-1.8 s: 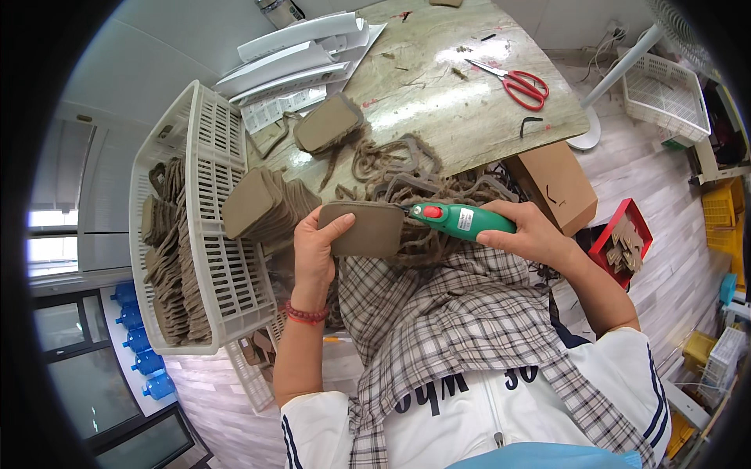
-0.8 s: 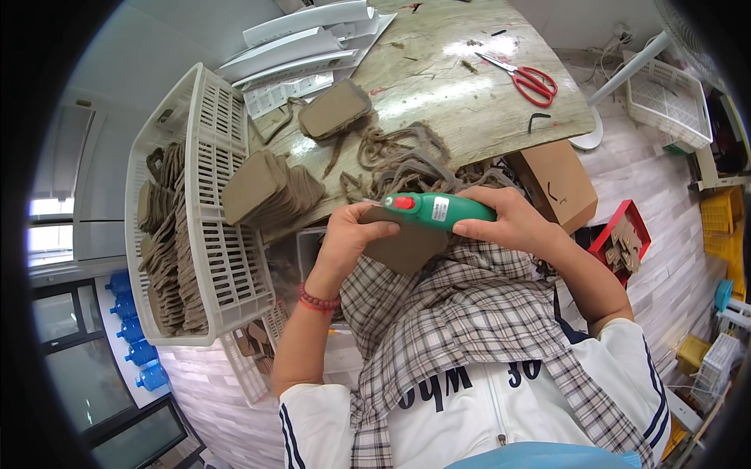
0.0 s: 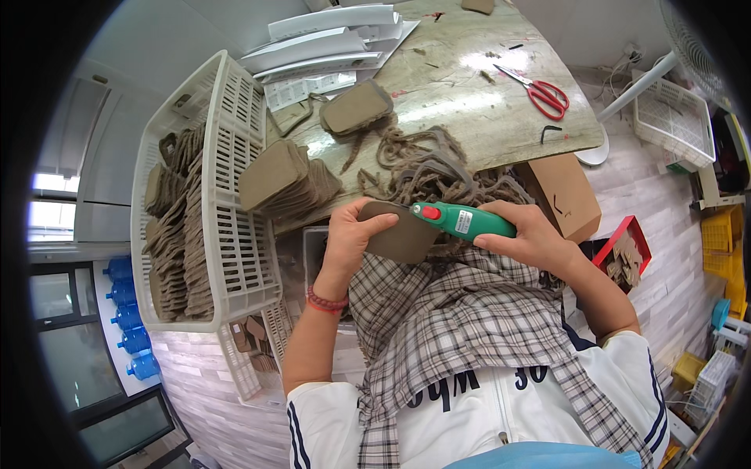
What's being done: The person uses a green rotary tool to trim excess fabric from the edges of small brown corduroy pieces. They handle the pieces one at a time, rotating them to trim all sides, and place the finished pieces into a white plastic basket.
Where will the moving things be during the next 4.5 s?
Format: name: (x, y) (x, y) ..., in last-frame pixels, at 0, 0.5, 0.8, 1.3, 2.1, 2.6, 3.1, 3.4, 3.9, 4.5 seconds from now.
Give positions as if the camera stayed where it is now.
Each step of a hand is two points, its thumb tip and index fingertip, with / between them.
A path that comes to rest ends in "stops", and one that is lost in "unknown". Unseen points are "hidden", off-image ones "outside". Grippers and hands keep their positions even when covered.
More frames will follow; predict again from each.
green rotary trimming tool: (462, 222) (481, 196) (502, 193) (516, 196) (476, 181) (483, 169) (495, 156) (507, 176) (493, 192) (498, 202)
brown corduroy piece: (399, 232) (255, 176) (263, 169) stops
brown corduroy piece: (356, 107) (356, 107) (356, 107) (394, 115) (363, 116) (396, 122) (418, 146) (409, 160) (422, 187) (403, 208)
left hand: (394, 217)/(392, 211) (237, 174)/(223, 163) (307, 118)/(309, 99) (388, 136)/(369, 117) (378, 132)/(362, 120) (413, 143)/(397, 128) (430, 170)/(413, 151) (406, 182)/(390, 153) (414, 206)/(406, 171) (389, 205)/(387, 185)
right hand: (477, 243)/(478, 216) (496, 217)/(495, 202) (512, 212)/(510, 200) (523, 214)/(520, 204) (482, 205)/(489, 186) (486, 194)/(494, 176) (502, 185)/(506, 166) (517, 201)/(519, 181) (504, 216)/(510, 190) (513, 222)/(510, 209)

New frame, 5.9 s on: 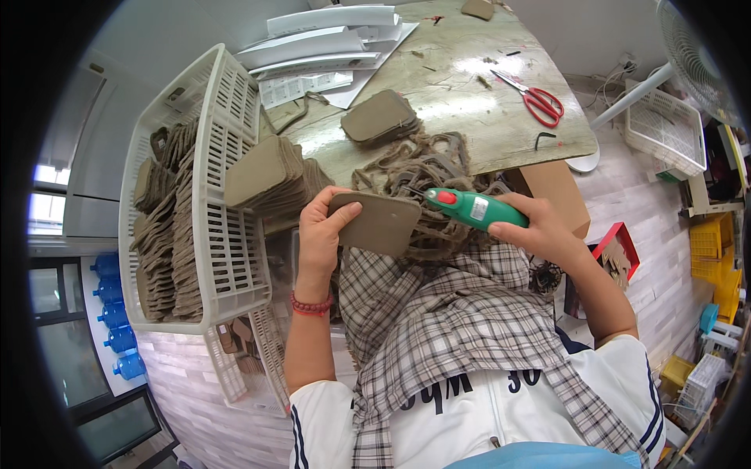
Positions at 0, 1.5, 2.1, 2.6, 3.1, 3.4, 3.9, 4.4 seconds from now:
green rotary trimming tool: (476, 209) (502, 195) (480, 180) (469, 183) (476, 169) (488, 164) (497, 199) (485, 205)
brown corduroy piece: (374, 223) (262, 155) stops
brown corduroy piece: (377, 116) (370, 117) (358, 113) (367, 123) (397, 137) (410, 156) (398, 182) (414, 203)
left hand: (359, 204)/(358, 198) (355, 131)/(345, 105) (374, 127)/(350, 115) (383, 135)/(361, 124) (418, 155)/(400, 139) (428, 176)/(407, 152) (395, 201)/(386, 162) (408, 223)/(399, 181)
right hand: (492, 231)/(492, 210) (513, 216)/(512, 203) (487, 205)/(491, 192) (475, 208)/(483, 190) (481, 195)/(490, 179) (494, 192)/(498, 176) (509, 224)/(513, 201) (494, 230)/(499, 206)

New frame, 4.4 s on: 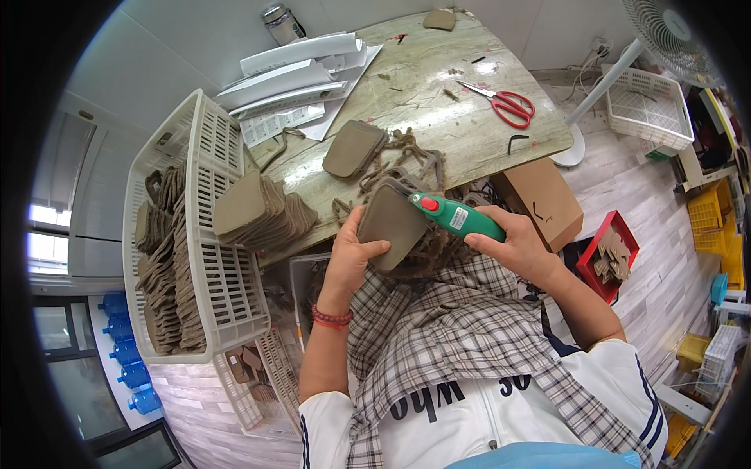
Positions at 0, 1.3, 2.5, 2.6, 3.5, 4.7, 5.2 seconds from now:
green rotary trimming tool: (458, 218) (457, 239) (456, 222) (460, 219) (482, 206) (445, 184) (457, 177)
brown corduroy piece: (394, 224) (371, 249) (328, 242) (290, 229) (235, 198) stops
brown corduroy piece: (353, 148) (353, 148) (353, 148) (353, 148) (358, 145) (361, 150) (381, 178)
left hand: (388, 244)/(376, 204) (364, 238)/(365, 228) (317, 227)/(315, 212) (287, 219)/(284, 206) (349, 165)/(327, 156) (383, 165)/(360, 153) (397, 199)/(379, 177)
right hand: (468, 241)/(473, 217) (474, 259)/(472, 234) (468, 241)/(466, 224) (471, 239)/(469, 223) (491, 226)/(490, 215) (452, 210)/(458, 193) (466, 203)/(469, 184)

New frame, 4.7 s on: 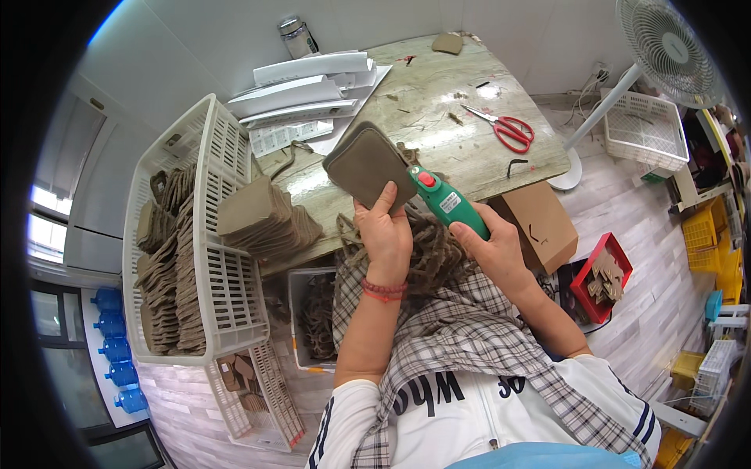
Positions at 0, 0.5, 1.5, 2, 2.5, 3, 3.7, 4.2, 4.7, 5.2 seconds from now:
green rotary trimming tool: (448, 204) (460, 198) (457, 230) (460, 241) (453, 247) (434, 249) (436, 257) (441, 258) (421, 246) (466, 221)
brown corduroy piece: (370, 168) (388, 196) (402, 239) (369, 249) (377, 257) (398, 277) (357, 267) (356, 266) (372, 270) (245, 197)
left hand: (390, 184)/(369, 170) (402, 216)/(385, 194) (395, 258)/(390, 221) (362, 247)/(359, 233) (366, 244)/(366, 235) (392, 263)/(394, 250) (344, 250)/(345, 245) (344, 249)/(345, 245) (354, 249)/(355, 245) (217, 190)/(208, 182)
right hand: (454, 229)/(459, 212) (468, 222)/(471, 205) (469, 253)/(471, 233) (476, 258)/(471, 245) (470, 265)/(467, 245) (452, 265)/(451, 243) (454, 276)/(454, 249) (459, 279)/(457, 248) (440, 266)/(441, 240) (476, 241)/(474, 226)

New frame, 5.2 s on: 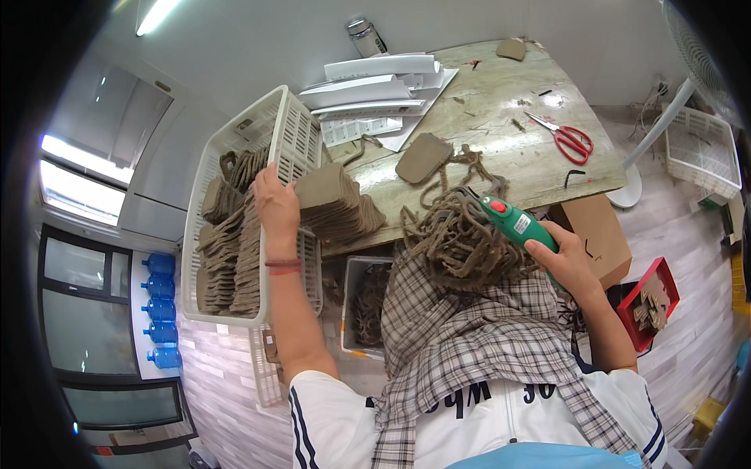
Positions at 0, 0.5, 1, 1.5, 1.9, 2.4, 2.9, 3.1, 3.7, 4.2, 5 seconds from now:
green rotary trimming tool: (520, 225) (529, 225) (501, 204) (507, 203) (518, 195) (535, 222) (523, 229) (521, 228) (525, 243) (518, 247) (506, 185)
brown corduroy piece: (424, 157) (420, 162) (404, 149) (432, 155) (458, 178) (451, 203) (462, 227) (462, 236) (436, 231) (447, 243) (434, 233)
left hand: (289, 174)/(280, 166) (413, 174)/(396, 162) (416, 162)/(402, 149) (447, 173)/(433, 156) (470, 196)/(458, 179) (444, 221)/(441, 186) (452, 242)/(458, 205) (448, 250)/(460, 217) (424, 219)/(424, 213) (440, 227)/(441, 222) (428, 217)/(429, 209)
right hand: (527, 245)/(528, 231) (534, 244)/(536, 234) (505, 228)/(513, 216) (510, 227)/(518, 215) (520, 219)/(527, 206) (542, 245)/(548, 221) (530, 252)/(536, 231) (530, 251)/(531, 235) (538, 262)/(534, 246) (529, 268)/(531, 244) (509, 202)/(518, 188)

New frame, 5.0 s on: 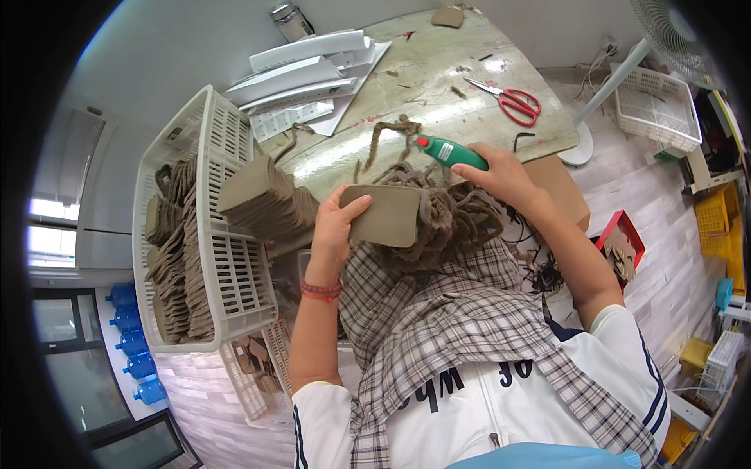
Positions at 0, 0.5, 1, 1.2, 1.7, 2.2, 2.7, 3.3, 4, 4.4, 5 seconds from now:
green rotary trimming tool: (453, 154) (449, 135) (458, 134) (461, 134) (479, 141) stops
brown corduroy piece: (380, 215) (337, 233) (346, 224) (339, 214) (322, 260) (290, 207) (305, 215) hidden hidden hidden hidden
small stack of brown corduroy pieces: hidden (278, 223) (278, 223) (278, 223) (278, 223) (278, 223) (301, 232) (283, 212) (283, 211) (285, 219) (301, 208)
left hand: (371, 198)/(372, 189) (311, 233)/(310, 224) (338, 236)/(325, 221) (335, 224)/(319, 213) (311, 269)/(301, 258) (276, 242)/(254, 240) (281, 229)/(279, 232) (297, 232)/(275, 211) (303, 230)/(266, 198) (308, 233)/(277, 214) (125, 233)/(130, 220)
right hand: (458, 172)/(467, 155) (452, 151)/(460, 118) (457, 151)/(465, 123) (464, 150)/(471, 127) (389, 157)/(392, 133) (294, 198)/(298, 183) (304, 212)/(326, 186) (315, 222)/(273, 163) (310, 220)/(298, 186) (310, 232)/(289, 192) (331, 216)/(314, 191)

